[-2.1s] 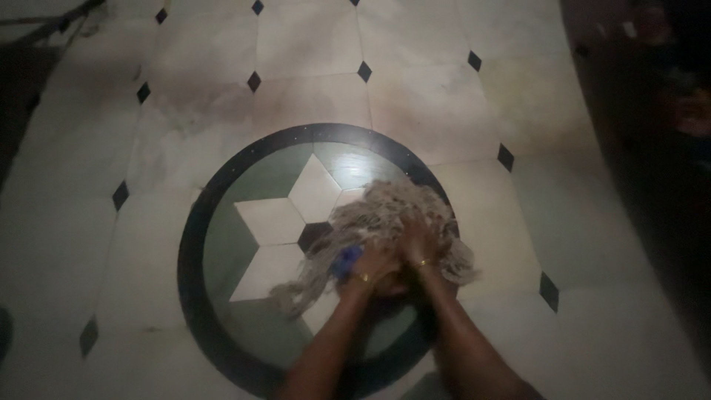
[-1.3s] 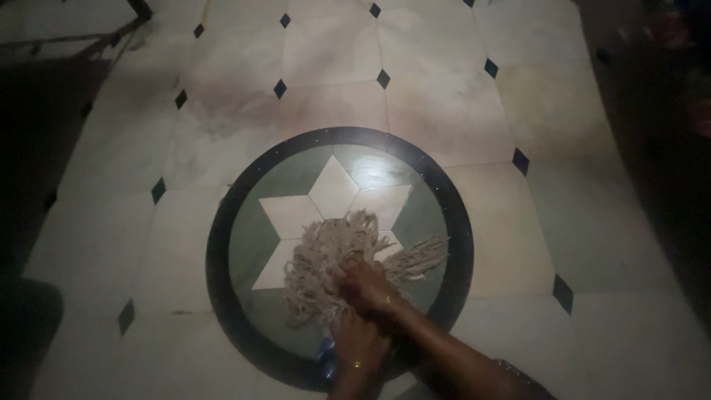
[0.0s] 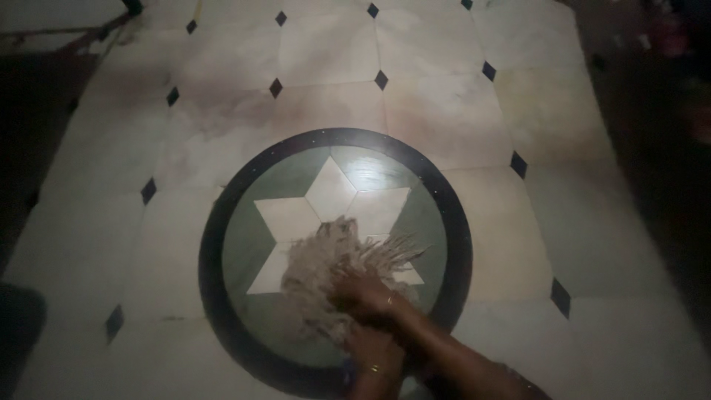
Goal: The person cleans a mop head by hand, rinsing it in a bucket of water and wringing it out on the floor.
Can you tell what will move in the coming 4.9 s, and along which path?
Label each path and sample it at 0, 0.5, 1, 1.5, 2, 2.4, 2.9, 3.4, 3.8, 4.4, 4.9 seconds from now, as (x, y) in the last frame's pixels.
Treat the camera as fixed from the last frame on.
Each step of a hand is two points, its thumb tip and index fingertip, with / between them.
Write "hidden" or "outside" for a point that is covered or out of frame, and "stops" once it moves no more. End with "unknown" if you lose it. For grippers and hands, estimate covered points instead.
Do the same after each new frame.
string mop head with blue socket: (336, 272) (394, 243) (387, 239) (338, 286) (405, 229) (368, 246) (354, 260) (394, 236) (337, 269) (390, 232) (349, 254)
left hand: (408, 329)/(381, 308) (431, 296)/(426, 261) (432, 301)/(409, 270) (424, 332)/(397, 305) (434, 279)/(429, 257) (420, 312)/(400, 299) (421, 308)/(409, 279) (429, 295)/(421, 265) (402, 332)/(384, 315) (424, 280)/(420, 259) (403, 322)/(385, 308)
right hand: (349, 303)/(338, 293) (418, 235)/(418, 221) (387, 253)/(383, 248) (350, 267)/(346, 263) (432, 233)/(434, 217) (364, 263)/(360, 254) (379, 258)/(369, 244) (411, 252)/(410, 223) (337, 291)/(331, 290) (423, 229)/(420, 213) (350, 273)/(344, 260)

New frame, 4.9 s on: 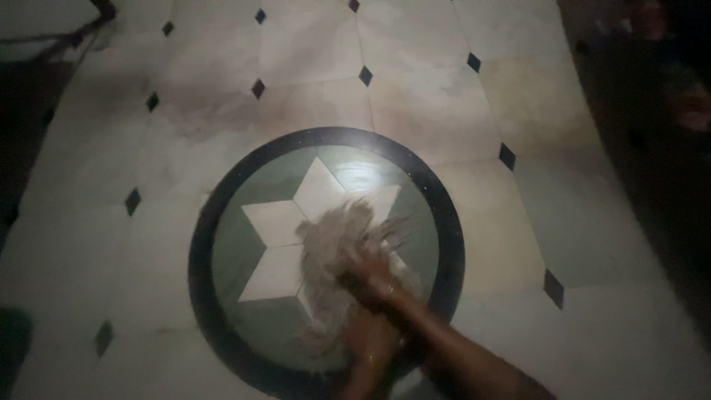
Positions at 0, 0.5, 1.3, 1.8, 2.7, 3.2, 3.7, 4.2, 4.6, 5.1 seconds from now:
string mop head with blue socket: (342, 261) (338, 266) (327, 274) (351, 252) (387, 257) (371, 251) (378, 238) (314, 302) (361, 244) (369, 235)
left hand: (399, 328)/(381, 314) (403, 292)/(383, 274) (393, 336)/(360, 319) (417, 271)/(394, 255) (394, 267)/(382, 259) (384, 285)/(360, 250) (382, 258)/(372, 224) (349, 341)/(309, 316) (371, 281)/(359, 239) (373, 268)/(364, 232)
right hand: (344, 281)/(337, 268) (361, 260)/(358, 237) (330, 299)/(321, 283) (386, 242)/(381, 223) (381, 248)/(376, 225) (368, 248)/(387, 217) (380, 235)/(400, 208) (314, 313)/(305, 275) (366, 246)/(384, 216) (371, 240)/(387, 212)

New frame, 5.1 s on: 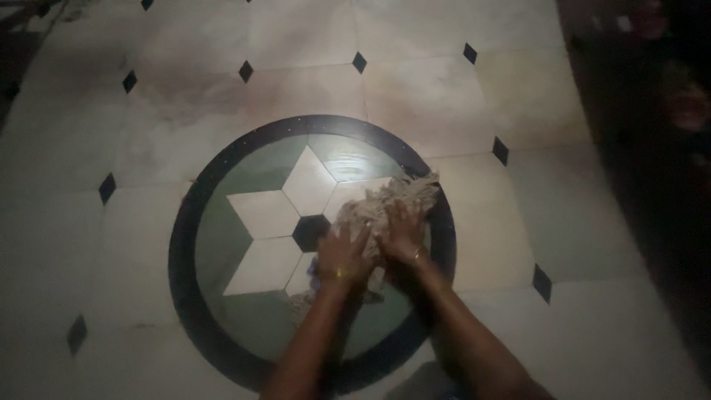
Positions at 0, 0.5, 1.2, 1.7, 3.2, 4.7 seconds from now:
string mop head with blue socket: (372, 228) (342, 261) (369, 226) (350, 276) (326, 269) (331, 280)
left hand: (377, 261)/(367, 225) (372, 300)/(338, 262) (364, 246)/(362, 211) (357, 320)/(341, 276) (334, 312)/(310, 278) (338, 315)/(320, 279)
right hand: (373, 233)/(389, 205) (340, 267)/(349, 230) (367, 247)/(388, 202) (371, 282)/(367, 258) (347, 277)/(325, 254) (355, 286)/(342, 263)

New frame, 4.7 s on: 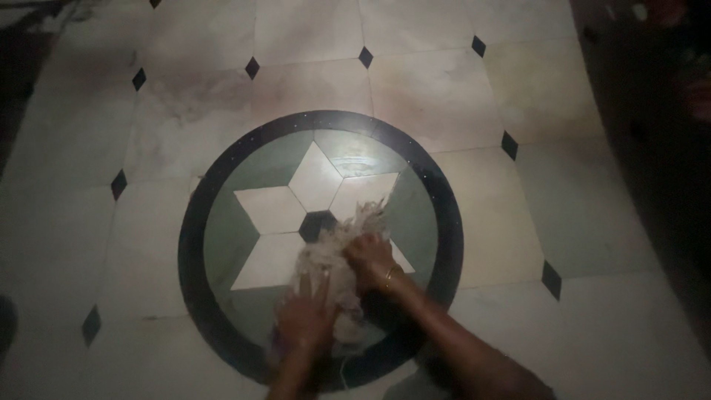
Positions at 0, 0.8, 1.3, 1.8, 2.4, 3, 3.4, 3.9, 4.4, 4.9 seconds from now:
string mop head with blue socket: (336, 272) (381, 218) (333, 258) (352, 237) (383, 218) (379, 215) stops
left hand: (343, 306)/(325, 271) (373, 232)/(375, 199) (331, 295)/(313, 263) (348, 265)/(336, 234) (376, 239)/(370, 207) stops
right hand: (359, 278)/(347, 255) (393, 236)/(405, 202) (347, 275)/(335, 243) (361, 259)/(361, 218) (387, 239)/(392, 202) (392, 237)/(394, 200) (389, 238)/(393, 200) stops

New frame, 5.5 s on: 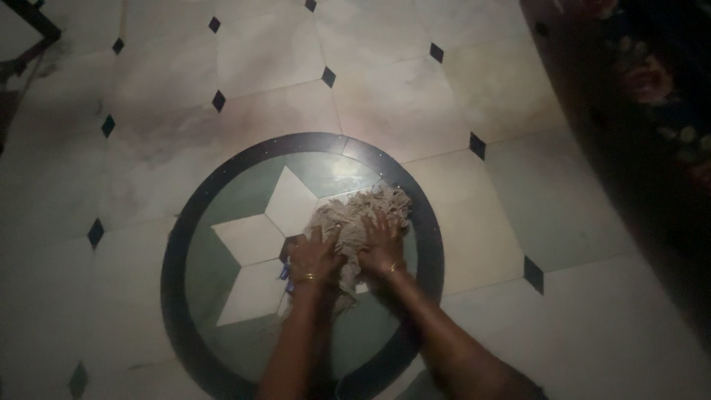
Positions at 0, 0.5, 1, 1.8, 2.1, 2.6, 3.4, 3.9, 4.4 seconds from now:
string mop head with blue socket: (348, 236) (348, 238) (211, 355) (489, 215) (499, 227) (421, 246) (412, 221) (405, 242) (392, 250)
left hand: (345, 258)/(337, 229) (345, 266)/(333, 239) (278, 349)/(225, 357) (508, 261)/(497, 217) (506, 273)/(500, 233) (430, 275)/(412, 254) (408, 246)/(390, 221) (414, 272)/(396, 249) (427, 311)/(402, 273)
right hand: (358, 254)/(365, 214) (357, 261)/(360, 219) (180, 344)/(156, 325) (508, 225)/(515, 188) (499, 236)/(516, 206) (445, 243)/(446, 208) (575, 287)/(584, 261) (509, 243)/(537, 230) (393, 256)/(404, 221)

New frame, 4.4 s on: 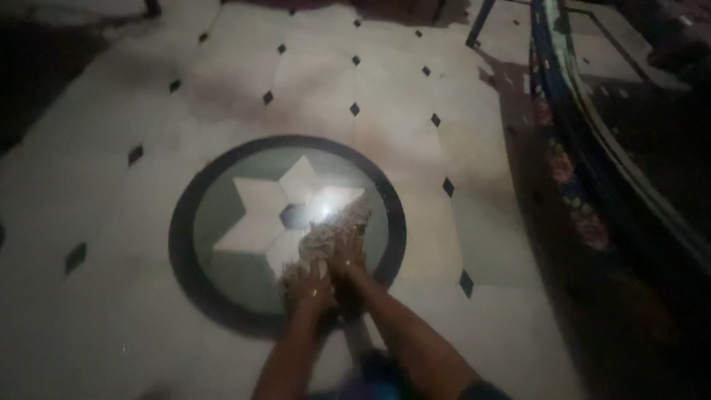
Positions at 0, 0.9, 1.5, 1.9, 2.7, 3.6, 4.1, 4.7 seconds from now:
string mop head with blue socket: (325, 247) (221, 262) outside outside (133, 327) outside (38, 307) (18, 276)
left hand: (338, 301)/(327, 266) (219, 304)/(211, 276) outside outside outside/(129, 375) (30, 374)/(0, 369) (83, 367)/(59, 332) (11, 303)/(64, 286)
right hand: (324, 254)/(343, 230) (222, 268)/(234, 231) outside outside (174, 326)/(184, 294) outside (88, 322)/(91, 287) (31, 308)/(57, 262)

